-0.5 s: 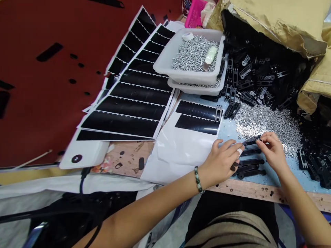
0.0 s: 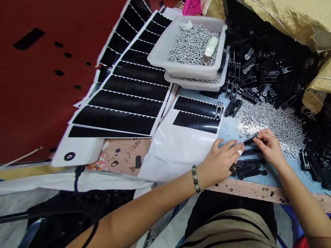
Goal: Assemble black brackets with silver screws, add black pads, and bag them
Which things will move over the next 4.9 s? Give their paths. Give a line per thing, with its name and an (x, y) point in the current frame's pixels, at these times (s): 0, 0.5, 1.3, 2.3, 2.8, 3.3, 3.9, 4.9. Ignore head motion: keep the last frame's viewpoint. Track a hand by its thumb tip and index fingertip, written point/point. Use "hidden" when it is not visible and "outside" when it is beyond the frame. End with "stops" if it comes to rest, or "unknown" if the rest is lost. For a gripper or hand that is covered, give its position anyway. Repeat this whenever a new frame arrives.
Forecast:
bunch of black brackets: (251, 164) (251, 164) (252, 164) (253, 159) (249, 160) (253, 159) (252, 175) (254, 170)
black bracket: (250, 140) (255, 138) (252, 140) (256, 143) (250, 149) (255, 150) hidden hidden
left hand: (236, 161)/(246, 150) (238, 159)/(249, 148) (246, 183)/(254, 174) (250, 170)/(257, 141) (250, 170)/(256, 143) (250, 169)/(256, 147) (263, 175)/(259, 177) (251, 169)/(245, 139)
right hand: (254, 139)/(256, 143) (253, 138)/(262, 139) (262, 176)/(258, 169) (264, 173)/(261, 168) (254, 171)/(252, 150) (262, 185)/(252, 172) (272, 161)/(265, 160) (274, 159)/(276, 154)

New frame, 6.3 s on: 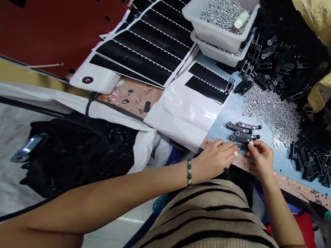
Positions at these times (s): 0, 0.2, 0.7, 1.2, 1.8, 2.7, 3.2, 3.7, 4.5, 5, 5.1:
bunch of black brackets: (244, 134) (243, 136) (243, 135) (240, 134) (235, 135) (231, 133) (231, 133) (231, 133) (242, 135) (242, 129) (242, 129)
white backing sheet with black pads: (190, 103) (190, 103) (190, 103) (190, 103) (190, 110) (195, 121) (189, 114) (190, 104) stops
black adhesive pad: hidden hidden hidden hidden hidden (202, 90) (212, 94) (246, 118) (243, 134) hidden hidden
left hand: (232, 159)/(240, 154) (233, 161)/(243, 151) (235, 160)/(240, 140) (226, 154)/(235, 145) (202, 117)/(204, 102) (193, 97)/(197, 97) (198, 86)/(204, 90) (225, 117)/(234, 118) (232, 146)/(239, 141) (229, 147)/(236, 148) (222, 142)/(236, 138)
right hand: (248, 145)/(249, 145) (247, 144)/(251, 143) (243, 155)/(244, 154) (243, 139)/(241, 142) (238, 135)/(246, 129) (196, 93)/(193, 86) (208, 92)/(213, 80) (251, 119)/(256, 119) (249, 136)/(248, 138) (236, 152)/(233, 149) (240, 150)/(236, 148)

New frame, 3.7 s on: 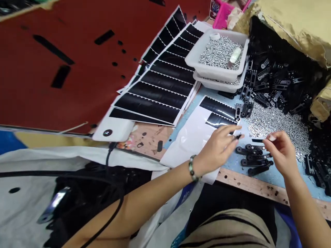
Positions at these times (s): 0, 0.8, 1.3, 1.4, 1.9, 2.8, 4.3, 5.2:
bunch of black brackets: (254, 159) (256, 157) (256, 152) (256, 152) (251, 156) (252, 160) (258, 159) (260, 159)
black adhesive pad: (258, 141) (256, 154) hidden hidden hidden hidden hidden hidden
left hand: (238, 144)/(246, 143) (248, 169)/(254, 162) (246, 174)/(253, 172) (239, 170)/(252, 163) (236, 164)/(242, 155) (247, 162)/(251, 151) (244, 154)/(252, 147) (249, 164)/(255, 148)
right hand: (262, 142)/(267, 140) (262, 155)/(261, 157) (254, 178)/(251, 176) (257, 175)/(253, 174) (252, 151)/(251, 152) (254, 150)/(251, 150) (262, 147)/(260, 147) (263, 148)/(269, 137)

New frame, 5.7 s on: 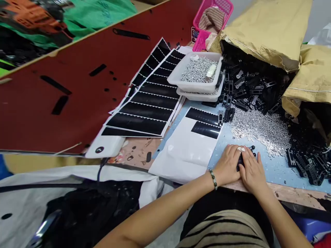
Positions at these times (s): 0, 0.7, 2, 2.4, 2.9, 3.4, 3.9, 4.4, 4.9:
black bracket: hidden hidden (242, 162) (248, 162) (254, 153) (245, 137) (247, 150) (243, 156) (238, 154)
right hand: (241, 165)/(241, 149) (229, 120)/(234, 114) (260, 155)/(259, 152) (253, 162)/(254, 164) (258, 156)/(256, 155) (251, 149)/(252, 147) (251, 160)/(247, 157) (249, 169)/(244, 164) (244, 166)/(239, 162)

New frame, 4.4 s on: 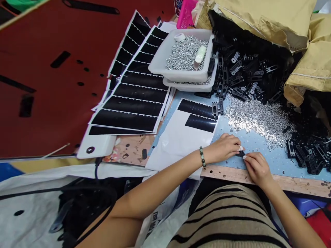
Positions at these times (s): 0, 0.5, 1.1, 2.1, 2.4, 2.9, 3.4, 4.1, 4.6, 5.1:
black bracket: hidden hidden hidden (234, 123) (239, 125) (241, 127) (252, 128) (255, 145) (249, 148) (237, 146)
left hand: (239, 153)/(244, 153) (234, 151)/(239, 150) (236, 150)/(240, 150) (240, 127)/(242, 123) (248, 130)/(245, 128) (255, 131)/(251, 130) (259, 135)/(255, 132) (258, 149)/(261, 147) (253, 146)/(254, 149) (254, 140)/(255, 138)
right hand: (247, 162)/(242, 159) (242, 160)/(236, 156) (243, 158)/(238, 155) (289, 142)/(295, 133) (286, 138)/(298, 131) (297, 121)/(297, 116) (262, 122)/(259, 128) (265, 152)/(263, 150) (257, 155)/(252, 151) (284, 146)/(285, 141)

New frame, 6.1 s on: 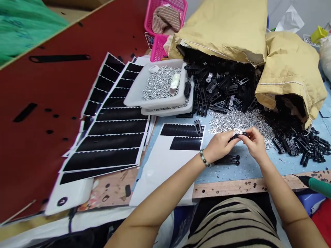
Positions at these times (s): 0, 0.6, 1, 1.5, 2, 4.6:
black bracket: (237, 136) (231, 144) (232, 148) (232, 148) (230, 149) (222, 157)
left hand: (238, 139)/(232, 143) (231, 146)/(231, 147) (230, 147)/(233, 146) (230, 147)/(231, 146) (228, 148)/(231, 147) (209, 135)/(210, 135)
right hand: (240, 135)/(243, 135) (240, 147)/(240, 141) (238, 150)/(234, 148) stops

